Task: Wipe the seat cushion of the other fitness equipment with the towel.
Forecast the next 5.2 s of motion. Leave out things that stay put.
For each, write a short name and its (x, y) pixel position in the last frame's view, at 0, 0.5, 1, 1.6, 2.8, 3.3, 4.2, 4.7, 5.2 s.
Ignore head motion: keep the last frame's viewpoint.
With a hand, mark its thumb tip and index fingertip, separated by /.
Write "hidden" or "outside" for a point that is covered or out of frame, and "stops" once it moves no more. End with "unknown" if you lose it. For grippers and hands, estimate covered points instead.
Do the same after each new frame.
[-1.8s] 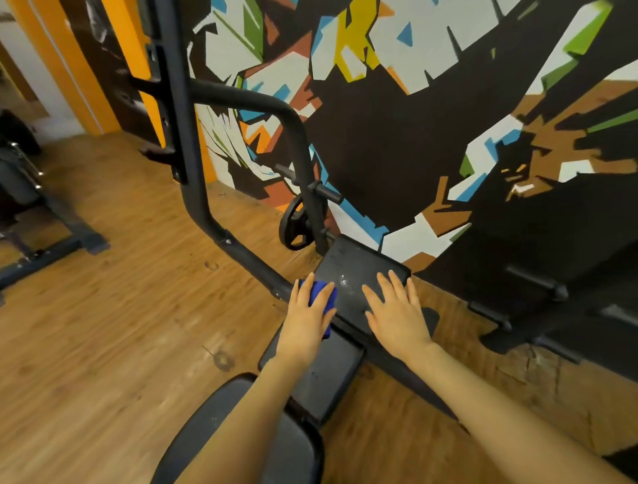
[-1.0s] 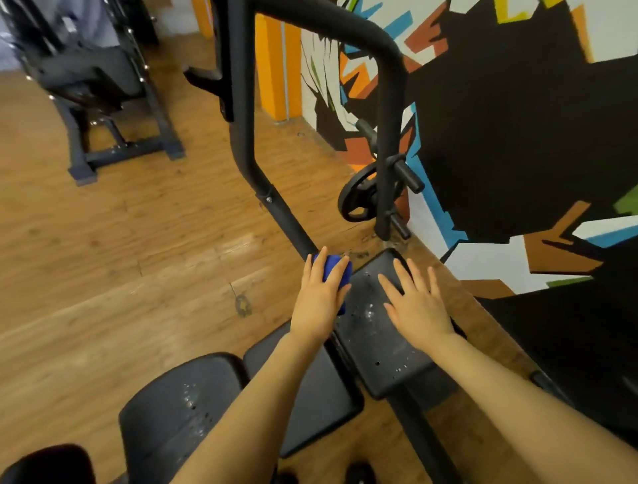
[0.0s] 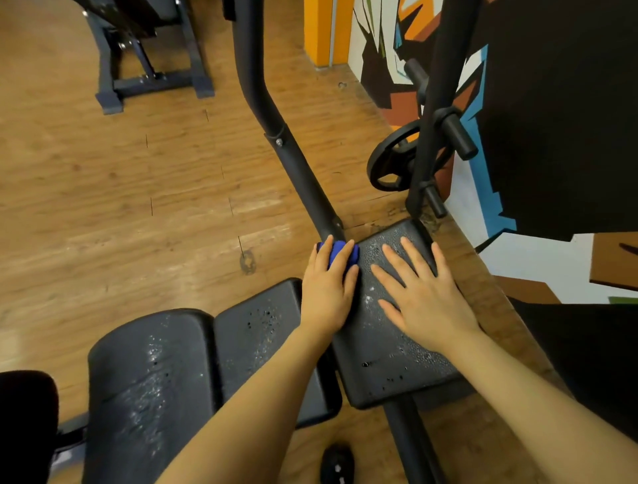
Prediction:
blue towel: (340, 256) (342, 300) (333, 261) (335, 289) (332, 289) (336, 317) (341, 322) (355, 350) (351, 279)
left hand: (354, 265)/(349, 239) (360, 310)/(351, 282) (344, 271)/(340, 244) (349, 298)/(341, 270) (349, 299)/(344, 272) (355, 324)/(347, 296) (364, 333)/(353, 304) (380, 370)/(369, 336) (372, 289)/(363, 264)
right hand: (383, 298)/(382, 265) (383, 297)/(381, 264) (382, 297)/(380, 263) (383, 299)/(381, 263) (381, 297)/(380, 262) (381, 298)/(380, 263) (381, 299)/(381, 263) (380, 298)/(380, 264) (413, 291)/(406, 255)

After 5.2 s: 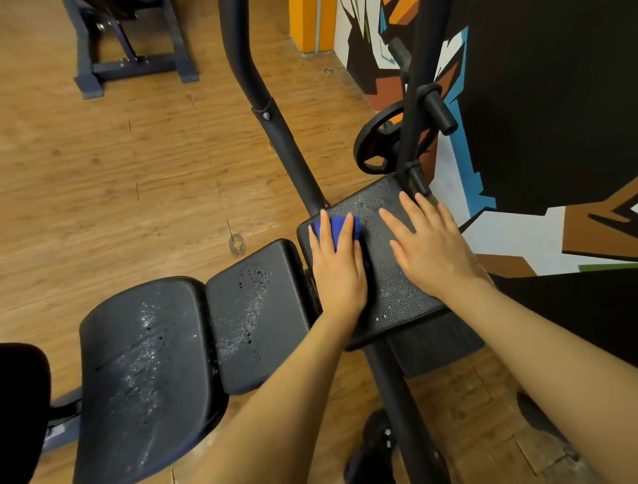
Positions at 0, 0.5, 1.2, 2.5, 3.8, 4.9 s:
blue towel: (337, 231) (346, 240) (348, 213) (347, 204) (358, 259) (370, 288)
left hand: (356, 238)/(348, 218) (366, 252)/(358, 232) (365, 223)/(359, 203) (362, 208)/(356, 185) (379, 272)/(371, 250) (390, 303)/(382, 280)
right hand: (395, 241)/(388, 208) (394, 240)/(389, 212) (394, 241)/(389, 213) (395, 241)/(390, 213) (403, 252)/(400, 222) (407, 254)/(398, 225)

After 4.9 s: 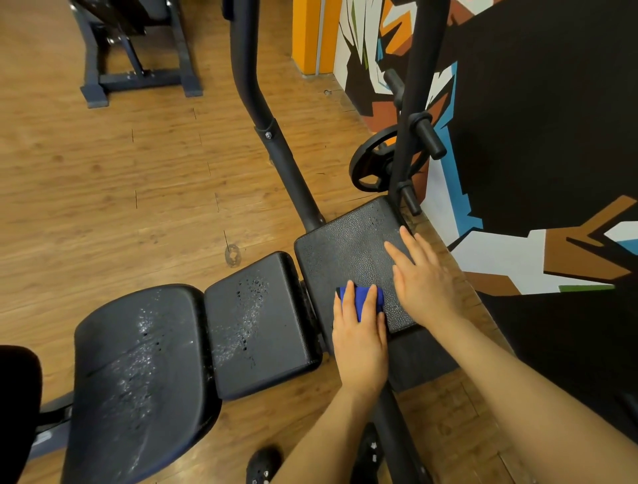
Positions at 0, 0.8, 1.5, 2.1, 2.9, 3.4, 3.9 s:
blue towel: (361, 299) (360, 282) (355, 244) (339, 245) (355, 218) (382, 243) (381, 217)
left hand: (379, 314)/(372, 292) (375, 287)/(364, 264) (368, 253)/(347, 226) (328, 290)/(313, 263) (338, 265)/(323, 247) stops
right hand: (396, 269)/(388, 242) (396, 267)/(389, 241) (395, 269)/(388, 244) (337, 247)/(338, 221) (349, 233)/(346, 211) (375, 263)/(375, 239) (372, 227)/(370, 200)

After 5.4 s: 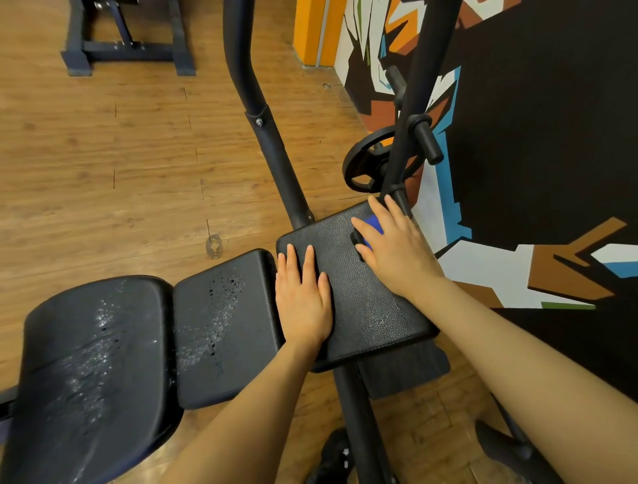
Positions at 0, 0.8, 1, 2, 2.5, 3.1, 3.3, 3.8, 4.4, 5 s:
blue towel: (371, 230) (370, 262) (373, 255) (378, 294) (393, 251) (400, 260) (369, 220) (297, 212) (285, 236) (298, 231)
left hand: (322, 271)/(305, 246) (322, 272)/(306, 247) (321, 272)/(306, 245) (322, 272)/(308, 244) (320, 271)/(307, 245) (321, 271)/(307, 246) (320, 271)/(307, 244) (266, 260)/(253, 239) stops
right hand: (360, 244)/(358, 215) (354, 278)/(357, 247) (352, 275)/(356, 243) (352, 317)/(367, 281) (373, 264)/(380, 233) (382, 282)/(381, 244) (353, 243)/(351, 205) (288, 228)/(280, 201) (273, 250)/(263, 236) (286, 247)/(278, 225)

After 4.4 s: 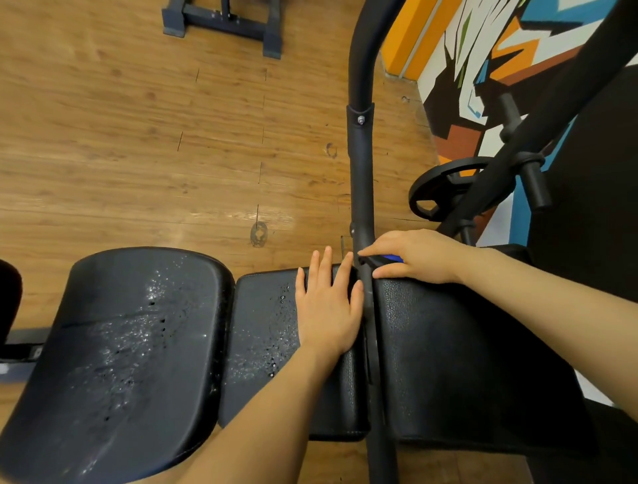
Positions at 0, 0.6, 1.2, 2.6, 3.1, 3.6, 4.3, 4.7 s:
blue towel: (386, 259) (406, 259) (495, 253) (522, 308) (529, 336) (536, 374) (547, 377) (636, 471)
left hand: (356, 280)/(346, 254) (356, 281)/(345, 252) (358, 281)/(348, 251) (383, 315)/(388, 272) (384, 325)/(398, 290) (385, 325)/(394, 290) (388, 339)/(398, 295) (375, 376)/(422, 359)
right hand: (371, 272)/(356, 251) (391, 275)/(378, 243) (483, 266)/(454, 239) (495, 318)/(522, 290) (504, 342)/(535, 320) (497, 368)/(526, 353) (511, 365)/(541, 355) outside

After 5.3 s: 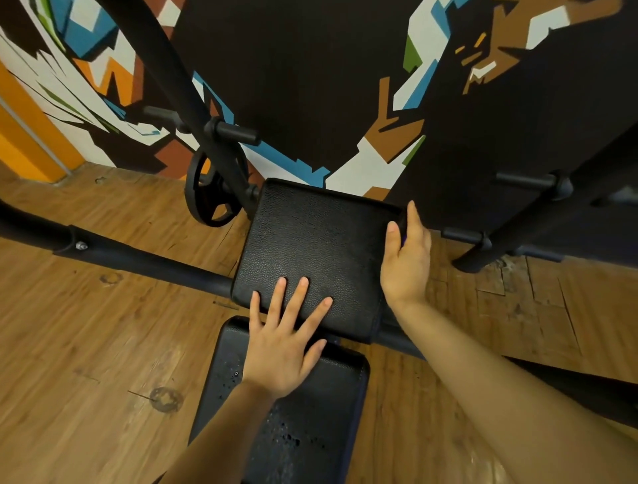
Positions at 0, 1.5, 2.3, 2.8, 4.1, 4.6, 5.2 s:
blue towel: (405, 222) (388, 370) (358, 447) (379, 404) (330, 360) (321, 355) (314, 372)
left hand: (322, 333)/(325, 293) (297, 384)/(301, 345) (291, 403)/(296, 362) (290, 402)/(297, 362) (284, 410)/(290, 366) (262, 406)/(262, 363) (262, 408)/(262, 365)
right hand: (395, 222)/(415, 201) (378, 362)/(393, 335) (345, 426)/(373, 399) (365, 391)/(389, 369) (315, 372)/(321, 336) (302, 380)/(307, 346) (300, 398)/(296, 360)

